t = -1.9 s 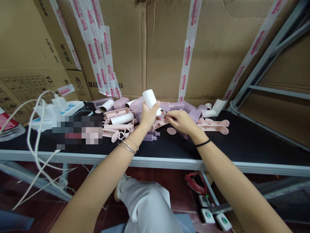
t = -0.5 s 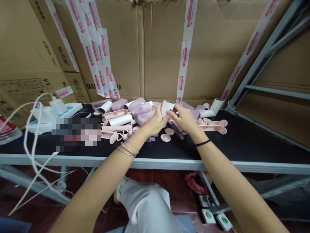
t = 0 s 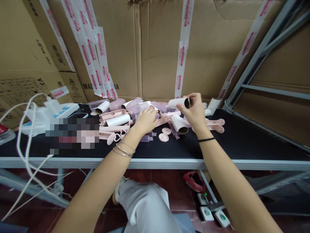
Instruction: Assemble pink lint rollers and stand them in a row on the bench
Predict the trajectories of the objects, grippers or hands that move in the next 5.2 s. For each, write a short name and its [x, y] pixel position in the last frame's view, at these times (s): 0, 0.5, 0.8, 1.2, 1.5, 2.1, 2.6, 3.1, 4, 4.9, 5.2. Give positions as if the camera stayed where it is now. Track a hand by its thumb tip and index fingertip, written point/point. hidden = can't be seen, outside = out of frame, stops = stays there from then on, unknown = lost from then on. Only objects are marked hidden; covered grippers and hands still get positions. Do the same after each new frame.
white lint roll: [179, 104] [173, 113] [173, 114] [175, 107] [178, 104] [170, 114] [171, 116] stops
left hand: [157, 119]/[158, 113] [161, 116]/[157, 121] [159, 110]/[155, 117] [154, 102]/[150, 115] [149, 102]/[144, 113] [154, 106]/[154, 112] [154, 111]/[155, 112] [146, 104]/[149, 104] [140, 217]/[146, 189] outside outside/[189, 218]
right hand: [177, 105]/[186, 98] [174, 115]/[179, 109] [173, 116]/[178, 109] [175, 109]/[180, 105] [179, 105]/[184, 102] [169, 116]/[171, 109] [205, 93]/[198, 100] unknown

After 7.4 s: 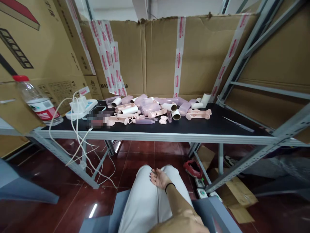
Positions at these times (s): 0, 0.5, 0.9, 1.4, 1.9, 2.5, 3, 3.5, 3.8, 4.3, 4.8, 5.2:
white lint roll: [169, 107] [169, 107] [169, 107] [169, 107] [169, 107] [169, 107] [169, 107] [167, 108] [168, 98] [170, 94] [165, 97] [161, 97]
pink round end cap: [163, 122] [163, 122] [163, 122] [163, 122] [163, 122] [163, 122] [163, 122] [163, 122] [164, 123] [166, 118] [153, 99] [152, 97]
pink roller bracket: hidden hidden hidden hidden hidden [155, 88] [162, 96] [159, 103] [166, 104] stops
translucent purple roller cover: [152, 107] [152, 107] [152, 107] [152, 107] [152, 107] [154, 95] [160, 101] [155, 107] stops
left hand: outside [199, 230]/[199, 232] [163, 176]/[160, 173] [150, 99]/[155, 98] [154, 109]/[150, 108] [153, 100]/[151, 93] [157, 107]/[157, 100] [162, 109]/[161, 107] [164, 126]/[165, 124] [162, 122]/[166, 122] [149, 97]/[154, 94] [150, 95]/[153, 95]

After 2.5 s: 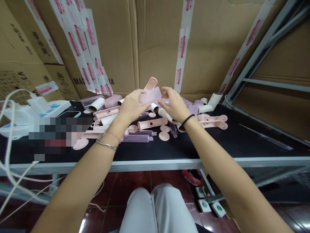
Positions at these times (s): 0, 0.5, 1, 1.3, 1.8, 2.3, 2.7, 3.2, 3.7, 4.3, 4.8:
white lint roll: [165, 114] [165, 114] [168, 114] [171, 100] [173, 94] [165, 99] [160, 98] [160, 98] [159, 99] [145, 88] [136, 86]
pink round end cap: [164, 136] [164, 136] [164, 136] [166, 139] [168, 131] [147, 101] [147, 99] [147, 98] [150, 97] [136, 96] [130, 99]
pink roller bracket: [151, 85] [161, 97] [158, 110] [169, 110] stops
translucent purple roller cover: [151, 96] [159, 106] [152, 116] stops
translucent purple handle: [136, 138] [136, 138] [136, 138] [143, 147] [137, 145] stops
left hand: [148, 104]/[146, 93] [154, 113]/[155, 103] [163, 118]/[161, 115] [167, 144]/[167, 140] [163, 138]/[169, 137] [142, 99]/[149, 94] [144, 96]/[148, 95] [145, 91]/[150, 98] [146, 88]/[156, 91] [130, 82]/[139, 83] [129, 84]/[128, 84]
right hand: [159, 102]/[159, 90] [165, 97]/[165, 92] [167, 115]/[167, 105] [176, 93]/[179, 90] [184, 85]/[184, 86] [177, 91]/[173, 92] [173, 90]/[168, 94] [172, 88]/[168, 94] [172, 88]/[166, 95] [166, 99]/[169, 104] [170, 136]/[170, 131]

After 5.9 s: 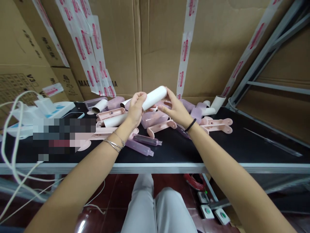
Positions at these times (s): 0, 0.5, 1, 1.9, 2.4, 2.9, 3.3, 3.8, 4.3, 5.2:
white lint roll: [154, 98] [166, 104] [161, 107] [148, 97] [161, 107] [164, 109] [161, 105] [155, 112] [155, 112] [144, 94]
pink round end cap: hidden [162, 113] [162, 119] [151, 104] [162, 120] hidden hidden hidden hidden hidden
pink round end cap: [166, 92] [170, 92] [159, 95] hidden hidden hidden hidden hidden hidden hidden
pink roller bracket: [162, 126] [162, 126] [162, 126] [166, 109] [170, 103] [175, 105] [168, 95] [162, 100] [161, 106] [149, 93]
left hand: [147, 91]/[145, 94] [169, 121]/[166, 98] [166, 127]/[160, 89] [155, 107]/[139, 78] [166, 128]/[166, 93] [168, 128]/[174, 96] [164, 108]/[153, 85] [159, 98]/[152, 95] [161, 100]/[155, 92] [149, 90]/[149, 98]
right hand: [157, 104]/[160, 86] [166, 93]/[167, 89] [166, 95]/[166, 98] [167, 108]/[168, 106] [164, 95]/[164, 101] [166, 91]/[161, 100] [156, 102]/[160, 98] [163, 94]/[158, 103] [161, 98]/[157, 104] [149, 105]/[150, 107]

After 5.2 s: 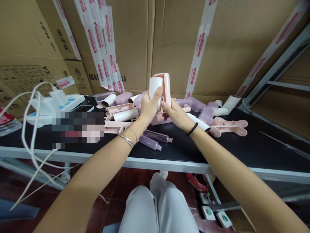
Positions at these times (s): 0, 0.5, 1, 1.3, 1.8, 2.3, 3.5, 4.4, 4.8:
white lint roll: [155, 92] [151, 91] [151, 91] [154, 92] [146, 93] [139, 92] [152, 96] [152, 94] [154, 97]
pink roller bracket: [167, 91] [162, 91] [161, 92] [163, 93] [154, 91] [147, 90] [162, 96] [162, 95] [165, 97]
translucent pink handle with loop: hidden hidden hidden hidden hidden [174, 116] [192, 95] [195, 94] [196, 97]
left hand: [161, 88]/[159, 96] [155, 83]/[156, 92] [156, 84]/[156, 91] [157, 85]/[160, 94] [145, 82]/[154, 90] [138, 83]/[146, 89] [160, 91]/[157, 94] [160, 90]/[157, 93] [162, 92]/[159, 95]
right hand: [161, 104]/[161, 105] [153, 104]/[154, 106] [152, 106]/[153, 106] [156, 106]/[155, 107] [155, 119]/[162, 119] [177, 124]/[172, 119] [183, 88]/[184, 95] [184, 89]/[186, 94] [182, 92]/[188, 97]

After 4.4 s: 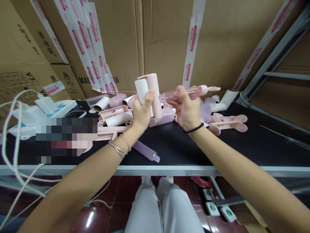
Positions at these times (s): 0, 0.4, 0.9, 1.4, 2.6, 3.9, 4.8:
white lint roll: [144, 95] [146, 99] [165, 90] [186, 78] [157, 98] hidden hidden
pink roller bracket: [155, 95] [158, 98] [176, 86] [195, 81] [166, 96] hidden hidden
translucent pink handle with loop: [189, 93] [190, 95] [205, 82] [199, 91] [193, 91] hidden [246, 79]
translucent purple roller cover: [164, 116] [164, 116] [163, 117] [160, 103] [155, 98] hidden hidden
left hand: [151, 91]/[150, 94] [154, 92]/[152, 95] [167, 114]/[159, 100] [159, 102]/[156, 102] [161, 101]/[159, 98] [165, 111]/[163, 100] [166, 114]/[166, 102]
right hand: [177, 87]/[179, 93] [175, 91]/[182, 96] [199, 75]/[199, 82] [214, 85]/[206, 91] [180, 86]/[183, 93] unknown

